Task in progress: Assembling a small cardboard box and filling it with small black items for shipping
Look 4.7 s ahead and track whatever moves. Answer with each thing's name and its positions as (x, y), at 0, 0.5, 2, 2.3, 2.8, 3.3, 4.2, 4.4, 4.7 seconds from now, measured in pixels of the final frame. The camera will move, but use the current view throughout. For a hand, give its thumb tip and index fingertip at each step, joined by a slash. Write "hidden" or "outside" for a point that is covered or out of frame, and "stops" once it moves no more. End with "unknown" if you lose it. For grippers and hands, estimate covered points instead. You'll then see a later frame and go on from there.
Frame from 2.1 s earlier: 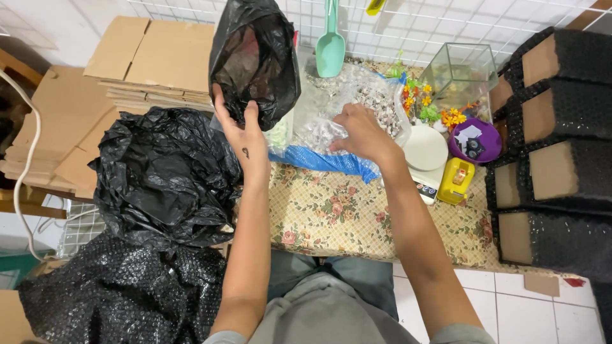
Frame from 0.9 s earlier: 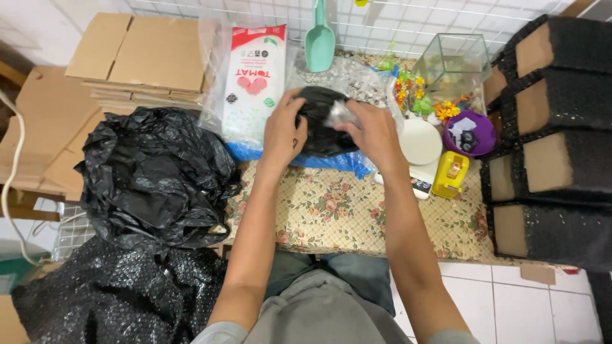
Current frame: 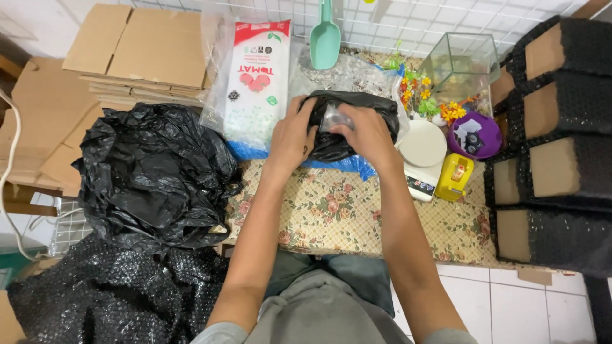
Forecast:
small black plastic bag: (349, 124) (345, 112) (348, 108) (348, 92) (340, 84) (369, 72) (362, 73) stops
left hand: (314, 129)/(319, 99) (321, 121)/(325, 108) (302, 101)/(308, 86) (288, 42)/(279, 15) (323, 104)/(305, 71) (337, 102)/(320, 87) (345, 101)/(338, 98) (343, 102)/(347, 94) (343, 107)/(336, 94)
right hand: (332, 132)/(335, 119) (336, 128)/(334, 110) (374, 117)/(372, 110) (361, 125)/(372, 99) (353, 114)/(357, 105) (388, 85)/(413, 71) (377, 100)/(384, 96) (368, 101)/(378, 95) (377, 98)/(385, 90)

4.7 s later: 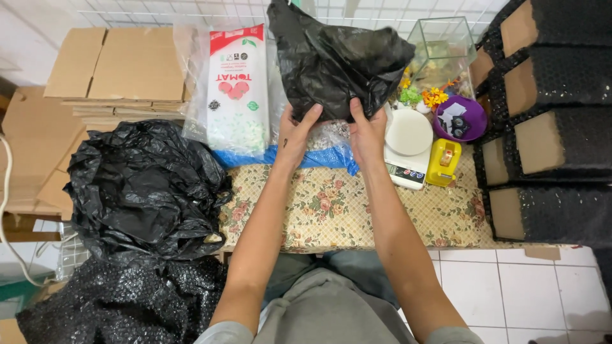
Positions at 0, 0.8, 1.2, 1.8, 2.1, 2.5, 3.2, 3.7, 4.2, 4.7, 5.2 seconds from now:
small black plastic bag: (337, 69) (330, 91) (334, 114) (347, 120) (343, 96) (312, 74) (319, 75) (303, 69) (333, 65) (319, 74) (314, 82)
left hand: (320, 105)/(313, 93) (311, 97)/(310, 104) (322, 117)/(322, 113) (331, 125)/(328, 128) (321, 110)/(319, 118) (294, 91)/(300, 95) (313, 98)/(300, 94) (304, 96)/(295, 89) (303, 97)/(302, 87) (292, 101)/(298, 106) (301, 104)/(295, 92)
right hand: (353, 93)/(361, 84) (398, 83)/(409, 75) (346, 107)/(339, 90) (333, 83)/(338, 18) (403, 8)/outside (343, 95)/(341, 105) (358, 92)/(362, 82) (317, 108)/(330, 85) (350, 95)/(353, 80) (345, 100)/(342, 87) (335, 110)/(330, 94)

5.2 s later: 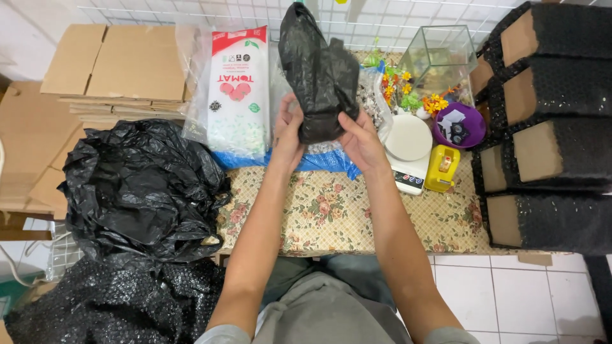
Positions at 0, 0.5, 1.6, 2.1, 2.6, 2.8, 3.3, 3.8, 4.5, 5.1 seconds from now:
small black plastic bag: (320, 84) (338, 73) (333, 94) (326, 98) (311, 110) (312, 107) (308, 93) (320, 107) (347, 84) (323, 86)
left hand: (307, 105)/(301, 94) (340, 115)/(324, 95) (337, 107)/(330, 102) (331, 114)/(322, 95) (294, 80)/(275, 64) (272, 71)/(258, 53) (328, 95)/(325, 83) (288, 55)/(287, 53) (355, 108)/(347, 100) (317, 100)/(303, 89)
right hand: (340, 113)/(336, 96) (339, 109)/(362, 88) (334, 121)/(336, 106) (335, 127)/(335, 105) (318, 133)/(322, 118) (330, 128)/(331, 116) (332, 120)/(337, 113) (337, 122)/(334, 123) (364, 96)/(360, 105) (342, 107)/(344, 104)

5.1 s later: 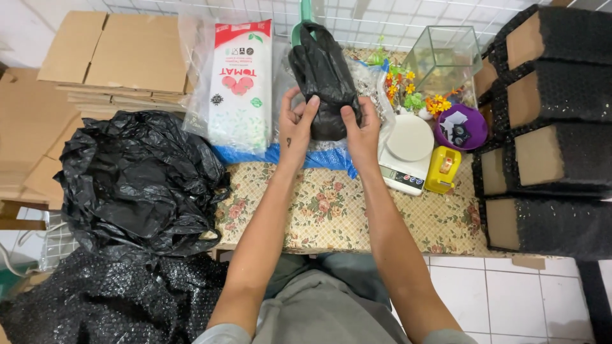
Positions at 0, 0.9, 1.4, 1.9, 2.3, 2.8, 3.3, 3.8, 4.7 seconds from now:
small black plastic bag: (325, 84) (330, 77) (323, 77) (317, 86) (317, 87) (327, 94) (330, 96) (324, 103) (330, 108)
left hand: (319, 99)/(304, 87) (334, 108)/(332, 100) (325, 100)/(323, 87) (315, 106)/(322, 112) (316, 107)/(321, 106) (320, 107)/(317, 102) (323, 108)/(304, 88) (320, 118)/(330, 113) (326, 107)/(326, 111)
right hand: (344, 106)/(346, 103) (346, 104)/(341, 105) (339, 107)/(333, 101) (331, 113)/(350, 100) (330, 113)/(328, 100) (341, 109)/(335, 111) (341, 110)/(354, 90) (337, 112)/(342, 96) (344, 123)/(347, 122)

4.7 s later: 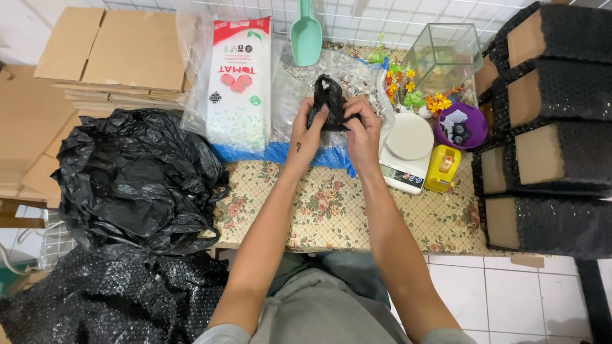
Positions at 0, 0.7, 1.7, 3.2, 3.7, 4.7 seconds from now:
small black plastic bag: (330, 105) (329, 104) (325, 109) (332, 113) stops
left hand: (326, 103)/(326, 108) (320, 105)/(320, 103) (319, 110)/(315, 122) (320, 122)/(316, 124) (324, 121)/(336, 104) (328, 112)/(337, 103)
right hand: (344, 120)/(348, 119) (338, 107)/(346, 113) (337, 107)/(340, 108) (336, 125)/(343, 113) (342, 110)/(341, 107) (348, 105)/(344, 105)

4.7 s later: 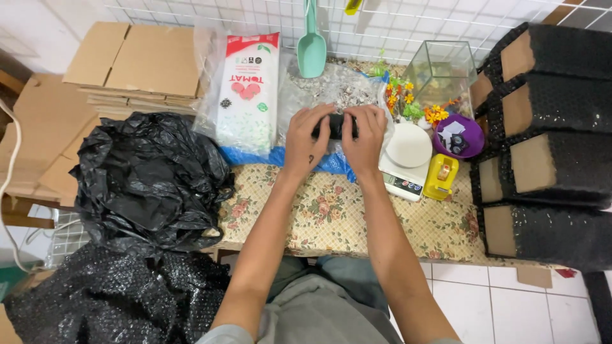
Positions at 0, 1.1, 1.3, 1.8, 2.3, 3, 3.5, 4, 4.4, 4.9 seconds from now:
small brown cardboard box: (136, 58) (136, 58) (130, 61) (95, 76) (288, 105) (354, 91) (356, 96) (350, 106) (346, 107) (345, 105)
left hand: (328, 119)/(337, 110) (182, 141)/(179, 128) (183, 140)/(181, 127) (194, 138)/(204, 130) (183, 160)/(198, 135) (284, 102)/(273, 82) (305, 112)/(267, 80) (278, 120)/(290, 81) (272, 134)/(282, 81) (300, 138)/(297, 90)
right hand: (347, 113)/(343, 113) (183, 100)/(171, 84) (172, 92)/(165, 80) (161, 47)/(151, 41) (381, 84)/(378, 78) (403, 104)/(435, 97) (400, 107)/(434, 96) (427, 123)/(406, 106) (417, 118)/(416, 87) (401, 113)/(408, 83)

